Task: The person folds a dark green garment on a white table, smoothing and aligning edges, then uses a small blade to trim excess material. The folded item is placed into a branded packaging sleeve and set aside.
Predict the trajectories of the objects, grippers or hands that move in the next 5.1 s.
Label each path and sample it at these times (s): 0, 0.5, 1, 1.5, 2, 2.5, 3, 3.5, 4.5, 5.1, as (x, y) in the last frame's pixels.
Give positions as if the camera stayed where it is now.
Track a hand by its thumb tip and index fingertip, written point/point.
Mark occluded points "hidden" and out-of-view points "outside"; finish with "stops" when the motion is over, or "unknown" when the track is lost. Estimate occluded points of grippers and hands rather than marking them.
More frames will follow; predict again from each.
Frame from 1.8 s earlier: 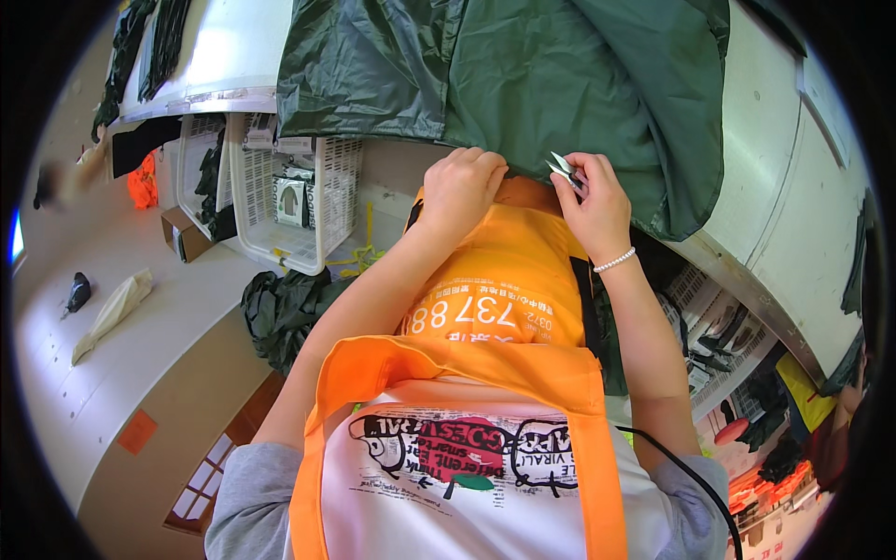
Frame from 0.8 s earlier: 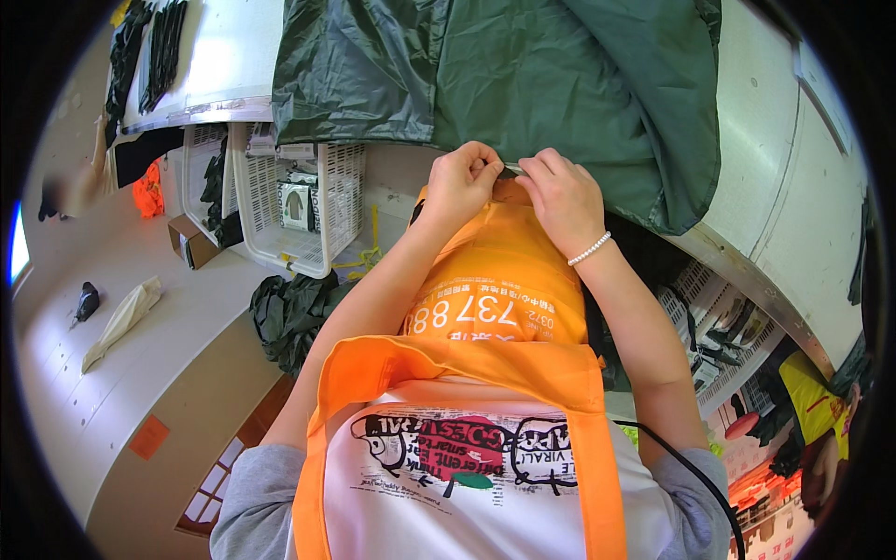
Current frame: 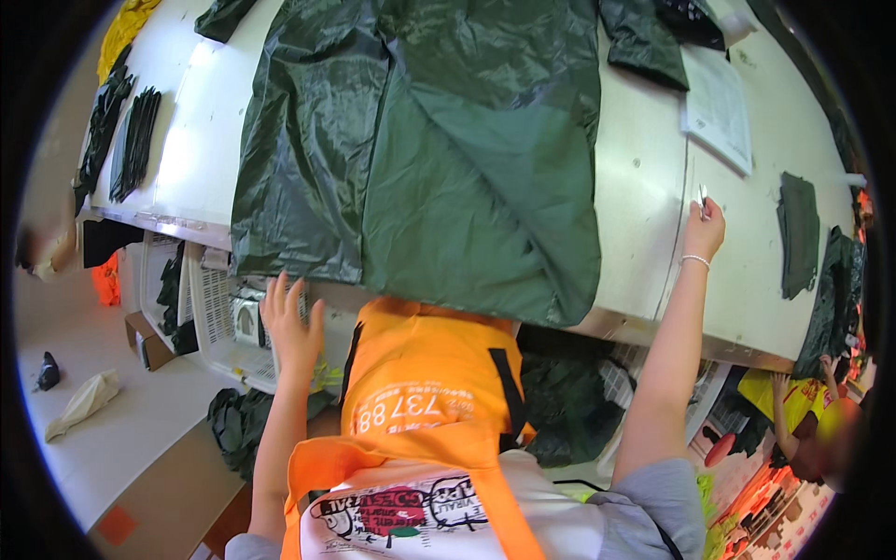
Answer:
dark green raincoat: (427, 154) (424, 104) (378, 115) (340, 155) (193, 399) (152, 326) (230, 541) (224, 126) (280, 132) (290, 120)
small thread snips: (703, 203) (735, 223) stops
left hand: (320, 305)/(300, 284) (429, 327)/(421, 280) (398, 158)/(378, 138) (275, 263)/(298, 237) unknown
right hand: (695, 203)/(707, 200) (610, 117)/(618, 112) (486, 137)/(478, 118) (447, 224)/(433, 240) (278, 282)/(249, 240) (405, 414)/(423, 381) unknown

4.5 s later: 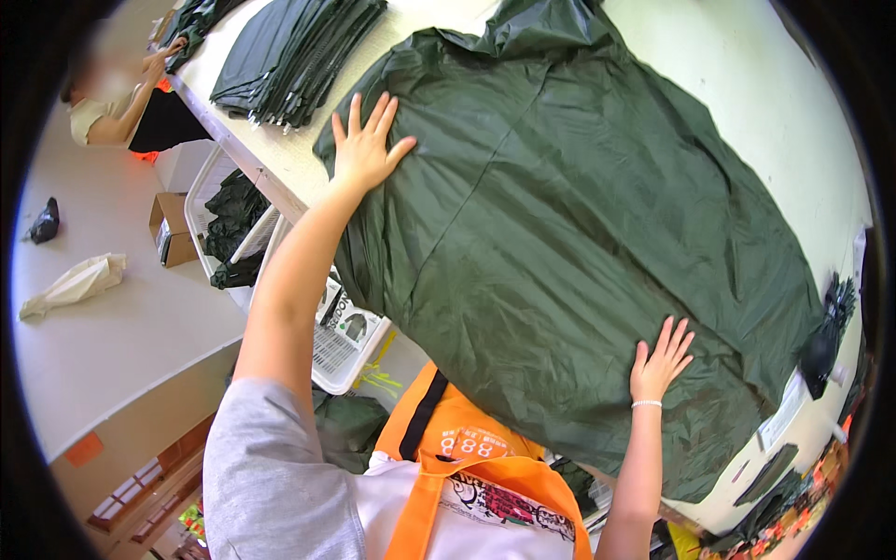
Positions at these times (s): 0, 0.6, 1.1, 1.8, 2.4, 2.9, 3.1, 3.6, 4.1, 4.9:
dark green raincoat: (560, 252) (582, 249) (638, 304) (637, 325) (592, 281) (630, 316) (635, 285) (645, 320) (621, 313) (629, 297)
small thread snips: (741, 470) (741, 470) (741, 470) (741, 470) (741, 470) (741, 470) (741, 470) (741, 470) (733, 468) (745, 374)
left hand: (411, 140)/(394, 99) (373, 136)/(359, 97) (494, 324)/(511, 281) (456, 285)/(440, 250) (301, 241)/(316, 253) (289, 73)/(313, 79) (379, 84)/(366, 71) (420, 242)/(428, 199) (488, 206)/(507, 157) (671, 162)/(668, 157)
right hand: (642, 341)/(671, 317) (584, 348)/(623, 327) (675, 437)/(694, 434) (666, 445)/(690, 432) (623, 497)/(636, 485) (740, 441)/(743, 440) (739, 405)/(754, 398) (653, 431)/(678, 416) (723, 471)/(732, 466) (756, 317)/(759, 305)

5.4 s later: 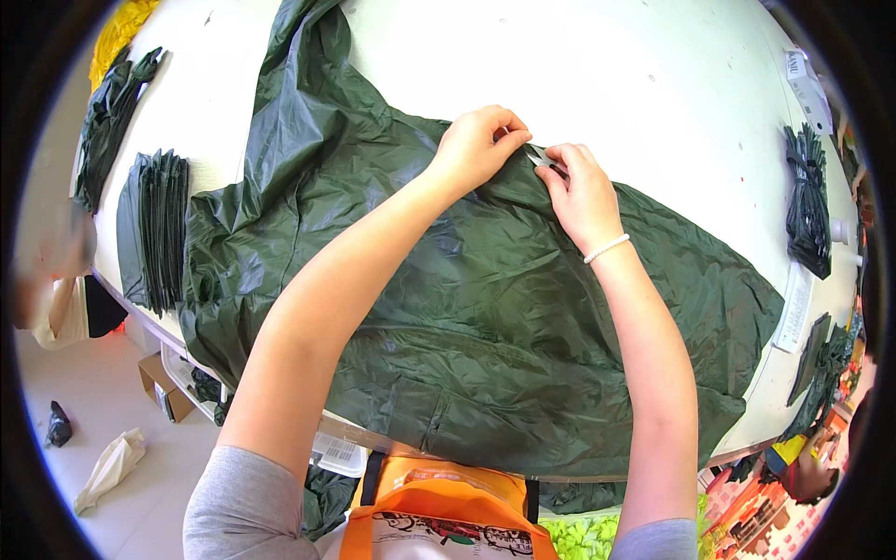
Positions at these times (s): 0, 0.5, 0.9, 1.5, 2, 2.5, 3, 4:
small thread snips: (546, 161) (560, 149) (552, 160) (553, 161) (554, 162) (538, 162) (530, 157) (543, 157)
left hand: (523, 136)/(519, 133) (487, 131)/(484, 127) (516, 159)/(513, 155) (517, 161)/(515, 158) (508, 144)/(503, 143) (510, 145)/(503, 143) (509, 141)/(504, 142) (502, 147)/(496, 143)
right hand: (542, 167)/(551, 158) (557, 162)/(565, 155) (544, 164)/(554, 160) (544, 165)/(555, 160) (538, 165)/(548, 157) (529, 168)/(537, 164) (519, 164)/(526, 156) (531, 162)/(541, 153)

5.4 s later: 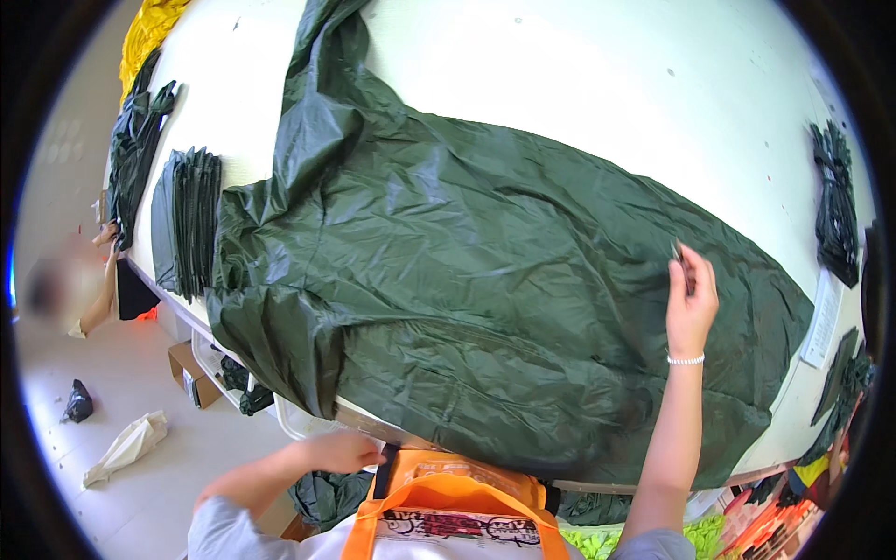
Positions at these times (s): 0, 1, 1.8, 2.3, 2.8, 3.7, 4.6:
dark green raincoat: (504, 287) (577, 320) (411, 296) (370, 328) (461, 315) (541, 329) (475, 322)
small thread snips: (682, 262) (785, 421) stops
left hand: (381, 462)/(373, 457) (482, 377)/(467, 337) (326, 425)/(339, 430) (242, 333)/(241, 317) (251, 308)/(248, 303) (325, 287)/(311, 273) (337, 358)/(321, 306)
right hand: (675, 264)/(681, 250) (706, 400)/(717, 374) (378, 445)/(385, 425) (624, 411)/(651, 421) (637, 419)/(651, 403) (689, 363)/(694, 347) (645, 433)/(670, 409)

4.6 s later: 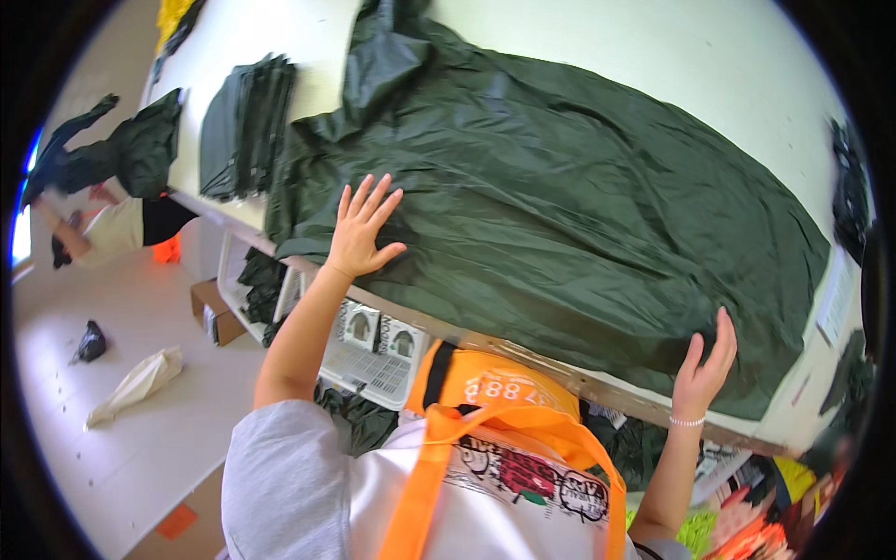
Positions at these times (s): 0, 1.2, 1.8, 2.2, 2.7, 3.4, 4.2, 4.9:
dark green raincoat: (546, 217) (553, 242) (553, 283) (547, 287) (541, 284) (549, 299) (526, 279) (425, 278)
left hand: (407, 245)/(399, 191) (268, 179)/(254, 159) (343, 282)/(341, 249) (346, 284)/(344, 246) (343, 283)/(344, 250) (343, 283)/(341, 259) (359, 291)/(351, 252) (341, 204)/(300, 164)
right hand: (696, 334)/(717, 307) (770, 377)/(781, 334) (713, 352)/(718, 338) (616, 273)/(617, 256) (598, 238)/(613, 230) (601, 248)/(615, 259) (626, 209)/(639, 181) unknown

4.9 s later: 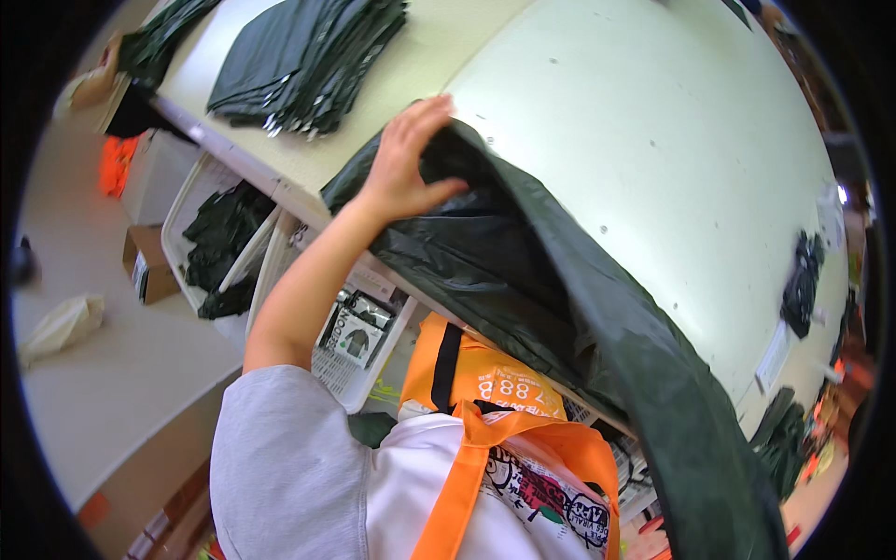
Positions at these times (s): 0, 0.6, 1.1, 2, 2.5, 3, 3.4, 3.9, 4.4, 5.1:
dark green raincoat: (546, 280) (609, 339) (604, 339) (625, 344) (602, 288) (520, 241) (489, 233) (537, 250) (574, 260) (568, 248)
left hand: (461, 177)/(455, 116) (398, 111)/(409, 100) (510, 221)/(484, 175) (616, 356)/(645, 319) (633, 346)/(660, 324) (621, 305)/(631, 298) (605, 345)/(605, 323) (618, 380)/(610, 365) (637, 397)/(628, 393) (484, 101)/(456, 102)
right hand: (783, 521)/(793, 504) (728, 428)/(721, 428) (666, 372)/(679, 355) (668, 423)/(665, 445) (721, 410)/(722, 393) (492, 254)/(504, 195) (636, 208)/(630, 191) (678, 288)/(677, 283) (680, 299)/(689, 297) (536, 217)/(549, 200)

